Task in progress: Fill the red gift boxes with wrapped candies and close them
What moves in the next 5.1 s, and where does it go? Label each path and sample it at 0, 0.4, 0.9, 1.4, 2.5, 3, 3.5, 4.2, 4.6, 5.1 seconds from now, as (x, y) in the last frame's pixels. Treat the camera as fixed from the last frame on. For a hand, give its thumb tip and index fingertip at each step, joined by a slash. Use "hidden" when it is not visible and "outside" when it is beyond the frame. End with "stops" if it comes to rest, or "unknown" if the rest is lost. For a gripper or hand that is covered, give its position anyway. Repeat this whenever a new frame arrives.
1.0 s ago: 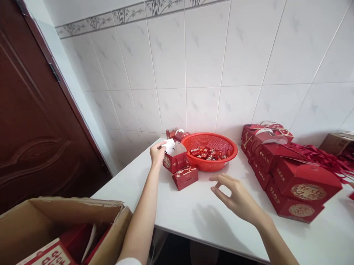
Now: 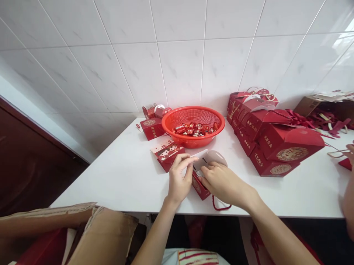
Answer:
red gift box with cord handle: (204, 179) (202, 178) (207, 176) (203, 167) (201, 160) stops
left hand: (192, 161)/(200, 159) (190, 161)/(197, 155) (191, 162)/(195, 157) (193, 166)/(193, 166) (185, 155)/(184, 145) (193, 138)/(194, 133) (201, 140)/(203, 137) (193, 125)/(196, 118) (196, 120)/(197, 113) (199, 117)/(198, 111)
right hand: (203, 177)/(205, 183) (198, 170)/(203, 179) (202, 161)/(200, 157) (207, 156)/(209, 165) (211, 161)/(210, 146) (220, 128)/(218, 129) (219, 134)/(216, 138) (218, 136)/(215, 139) (218, 131)/(216, 133) (202, 112)/(203, 117)

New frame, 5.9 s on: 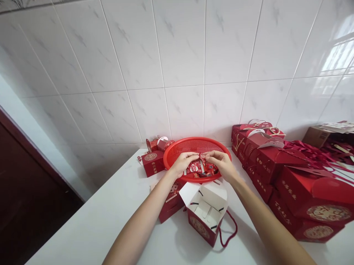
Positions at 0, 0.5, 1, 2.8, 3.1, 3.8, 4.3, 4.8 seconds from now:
red wrapped candy: (202, 156) (199, 159) (208, 153) (208, 215) stops
dark red snack packet: hidden hidden hidden hidden (203, 156) (205, 153) (216, 148) (220, 149)
small red and white candy: hidden hidden hidden hidden hidden hidden (188, 153) (196, 157)
left hand: (202, 157)/(201, 157) (204, 162)/(202, 162) (195, 160)/(197, 154) unknown
right hand: (204, 159)/(206, 160) (200, 164)/(203, 158) (209, 156)/(209, 151) (232, 152)/(226, 148) (232, 153)/(227, 151) (205, 160)/(205, 153) (218, 149)/(218, 149) (221, 148)/(223, 148)

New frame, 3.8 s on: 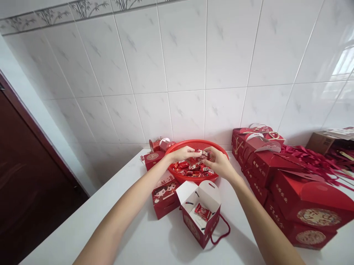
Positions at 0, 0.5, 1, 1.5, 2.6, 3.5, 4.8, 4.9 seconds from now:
dark red snack packet: (202, 154) (213, 149) (214, 150) (211, 168) (202, 180) (199, 217) stops
small red and white candy: hidden (188, 153) (194, 157) (198, 192) (192, 212) hidden hidden hidden
left hand: (203, 155)/(201, 160) (192, 159)/(197, 149) (194, 163)/(195, 155) (193, 188)/(203, 196) (181, 225)/(185, 209) (190, 157)/(195, 159) (194, 168)/(203, 163) (192, 167)/(201, 163)
right hand: (202, 160)/(202, 154) (214, 150)/(215, 150) (216, 149)/(218, 149) (211, 163)/(211, 163) (202, 178)/(205, 182) (229, 172)/(222, 163) (226, 183)/(217, 178) (221, 187)/(212, 182)

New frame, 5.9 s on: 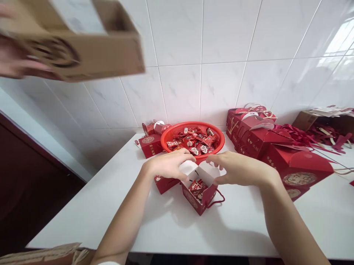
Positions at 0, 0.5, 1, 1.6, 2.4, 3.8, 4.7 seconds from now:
red gift box with cord handle: (200, 191) (201, 196) (202, 196) (209, 203) (295, 221) hidden hidden
left hand: (188, 180)/(194, 163) (196, 204)/(203, 185) (201, 193)/(204, 182) (219, 185)/(222, 164) (250, 242)/(265, 187) (201, 153)/(202, 152) (160, 155)/(160, 154)
right hand: (216, 180)/(208, 170) (210, 183)/(208, 176) (219, 191)/(223, 197) (229, 181)/(226, 175) (335, 175)/(324, 180) unknown

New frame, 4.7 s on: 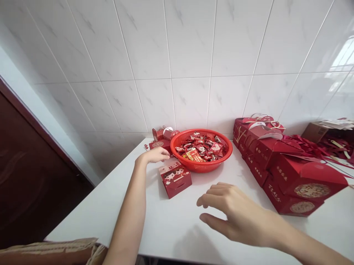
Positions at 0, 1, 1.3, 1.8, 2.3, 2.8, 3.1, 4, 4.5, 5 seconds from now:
gift box with cartoon couple print: (176, 179) (180, 184) (189, 182) (203, 190) stops
left hand: (171, 159)/(170, 159) (169, 164)/(165, 165) (189, 161)/(183, 165) (210, 159)/(208, 164) (199, 158)/(200, 158) (203, 163)/(206, 155) (208, 162)/(204, 154) (204, 163)/(204, 160) (205, 165)/(203, 163) (205, 158)/(207, 156)
right hand: (204, 217)/(198, 213) (195, 186)/(194, 184) (206, 172)/(205, 174) (215, 164)/(216, 173) (214, 135)/(216, 142) (207, 140)/(209, 142) (208, 140)/(209, 142) stops

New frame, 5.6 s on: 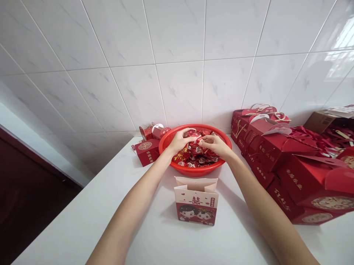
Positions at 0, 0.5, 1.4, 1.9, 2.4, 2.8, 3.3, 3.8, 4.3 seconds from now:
bunch of red candy packets: (198, 141) (197, 140) (203, 139) (203, 139) (207, 136) (219, 129) (228, 123) (233, 122) (233, 121)
left hand: (199, 138)/(198, 131) (201, 137)/(197, 136) (200, 133)/(202, 138) (201, 135)/(202, 133) (207, 142)/(203, 138) (204, 157)/(205, 154) (191, 158)/(194, 156) (194, 163)/(191, 157) (191, 157)/(190, 155)
right hand: (197, 143)/(199, 143) (199, 139)/(202, 140) (198, 137)/(202, 136) (197, 137)/(201, 136) (200, 135)/(206, 135) (213, 126)/(220, 128) (223, 118)/(231, 120) (226, 116)/(234, 117) (226, 116)/(234, 117)

